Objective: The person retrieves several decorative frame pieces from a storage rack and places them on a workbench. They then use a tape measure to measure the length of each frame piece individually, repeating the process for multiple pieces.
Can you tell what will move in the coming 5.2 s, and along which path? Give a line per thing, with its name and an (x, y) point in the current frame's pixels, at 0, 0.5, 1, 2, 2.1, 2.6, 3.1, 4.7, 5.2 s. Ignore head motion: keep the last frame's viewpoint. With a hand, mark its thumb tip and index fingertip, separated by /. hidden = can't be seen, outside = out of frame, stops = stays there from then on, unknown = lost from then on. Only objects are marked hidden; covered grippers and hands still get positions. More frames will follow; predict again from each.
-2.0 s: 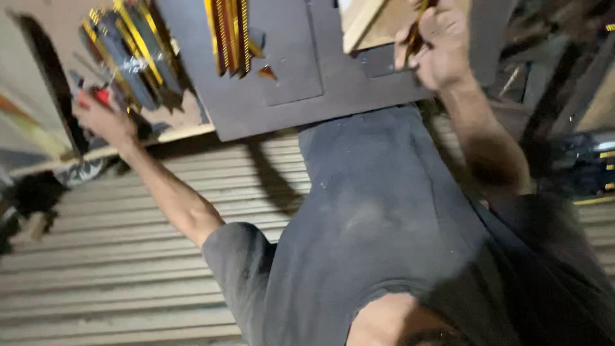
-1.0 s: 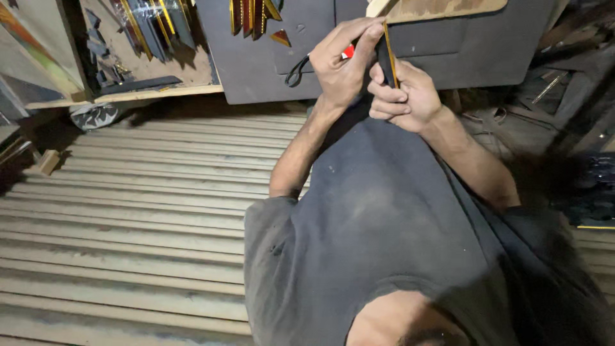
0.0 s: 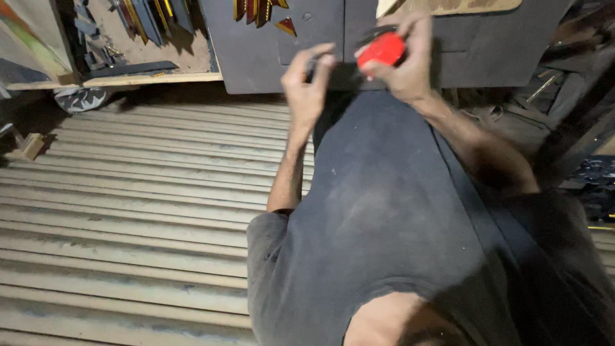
red tape measure: (381, 53) (381, 80) (420, 72) (408, 112) (408, 115) (411, 116) (411, 118) (394, 75) (394, 75)
dark frame piece with gold edge: (310, 67) (331, 61) (255, 37) (276, 76) (275, 76) (275, 76) (273, 78) hidden hidden
wooden miter sled: (447, 6) (447, 6) (447, 6) hidden hidden hidden hidden (401, 25) hidden
left hand: (327, 58)/(328, 49) (362, 67)/(357, 62) (286, 36)/(275, 41) (242, 97)/(254, 78) (257, 94)/(260, 79) (280, 79)/(253, 59) (293, 80)/(248, 63) (351, 18)/(339, 24) unknown
right hand: (359, 78)/(385, 35) (369, 77)/(375, 59) (399, 76)/(401, 60) (388, 94)/(392, 86) (386, 96)/(393, 89) (390, 101)/(397, 91) (389, 101)/(395, 91) unknown

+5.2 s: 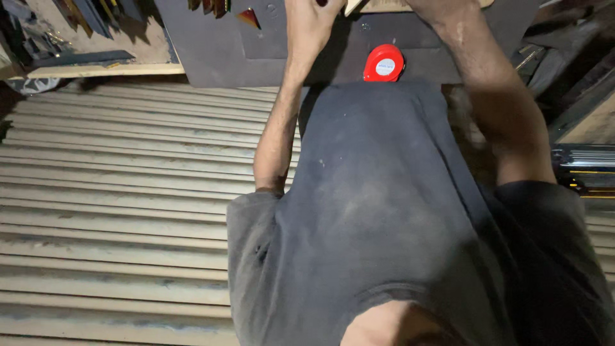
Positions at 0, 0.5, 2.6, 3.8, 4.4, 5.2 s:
red tape measure: (384, 64) (384, 64) (384, 64) (384, 64) (383, 66) (411, 69)
dark frame piece with gold edge: hidden hidden hidden hidden (293, 16) outside

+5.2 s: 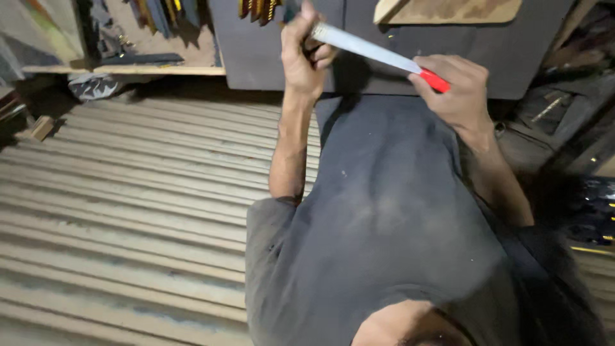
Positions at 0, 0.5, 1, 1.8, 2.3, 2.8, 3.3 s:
red tape measure: (434, 81) (447, 107) (446, 113) (458, 117) (462, 119) stops
dark frame piece with gold edge: (291, 10) (344, 31) (342, 46) (342, 66) stops
left hand: (309, 15)/(319, 36) (315, 41)/(301, 18) (326, 44)/(286, 21) (326, 58)/(279, 54) (314, 66)/(277, 59) (315, 65)/(279, 58) (308, 66)/(278, 56)
right hand: (411, 76)/(419, 60) (429, 95)/(438, 82) (427, 99)/(436, 90) (437, 102)/(445, 96) (438, 102)/(444, 98) (437, 100)/(445, 96) (441, 97)/(446, 95)

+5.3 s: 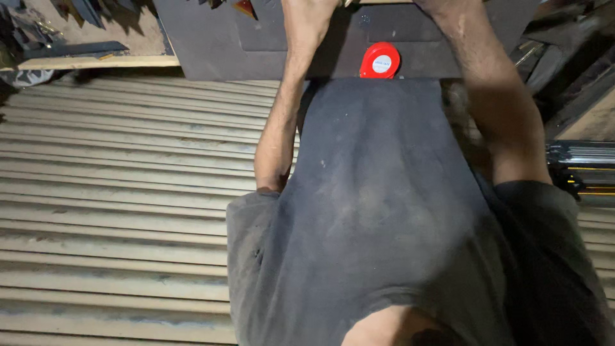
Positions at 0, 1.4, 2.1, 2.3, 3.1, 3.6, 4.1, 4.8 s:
red tape measure: (381, 62) (381, 62) (381, 62) (378, 61) (371, 60) (397, 66) (407, 52) (406, 106)
dark frame piece with gold edge: hidden outside (376, 35) (375, 37) (277, 24) (353, 53) (272, 5) (275, 46)
wooden miter sled: (386, 2) (422, 48) (422, 48) (422, 48) (422, 48) (422, 48) hidden hidden
left hand: outside outside (354, 13)/(347, 11) (357, 12)/(347, 3) (274, 3)/(277, 1) (369, 50)/(369, 51) outside/(280, 7) (215, 47)/(240, 38)

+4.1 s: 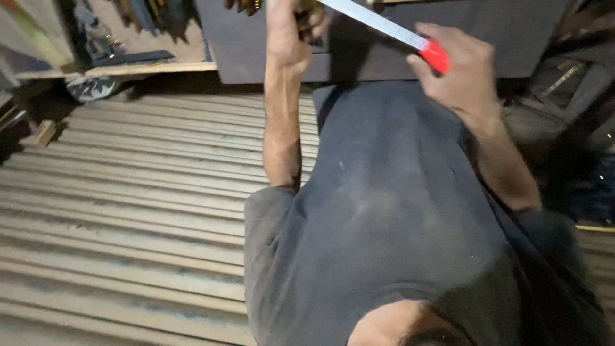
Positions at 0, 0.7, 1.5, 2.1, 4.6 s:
red tape measure: (434, 56) (421, 107) (433, 109) (438, 113) (405, 63)
dark frame piece with gold edge: (304, 13) (304, 42) (297, 61) (290, 69) hidden
left hand: outside/(311, 15) (250, 44)/(273, 34) (307, 40)/(286, 39) (232, 68)/(251, 66) unknown
right hand: (415, 57)/(422, 31) (405, 89)/(414, 81) (406, 94)/(412, 87) (401, 97)/(412, 87) unknown

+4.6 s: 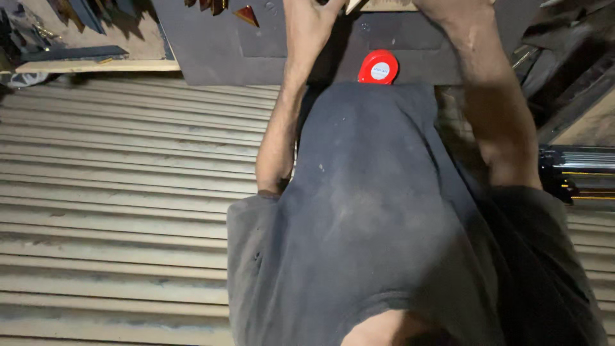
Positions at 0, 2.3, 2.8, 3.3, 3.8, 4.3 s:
red tape measure: (379, 68) (379, 68) (379, 68) (379, 68) (374, 65) (406, 30)
dark frame piece with gold edge: hidden hidden hidden hidden (272, 20) (366, 52)

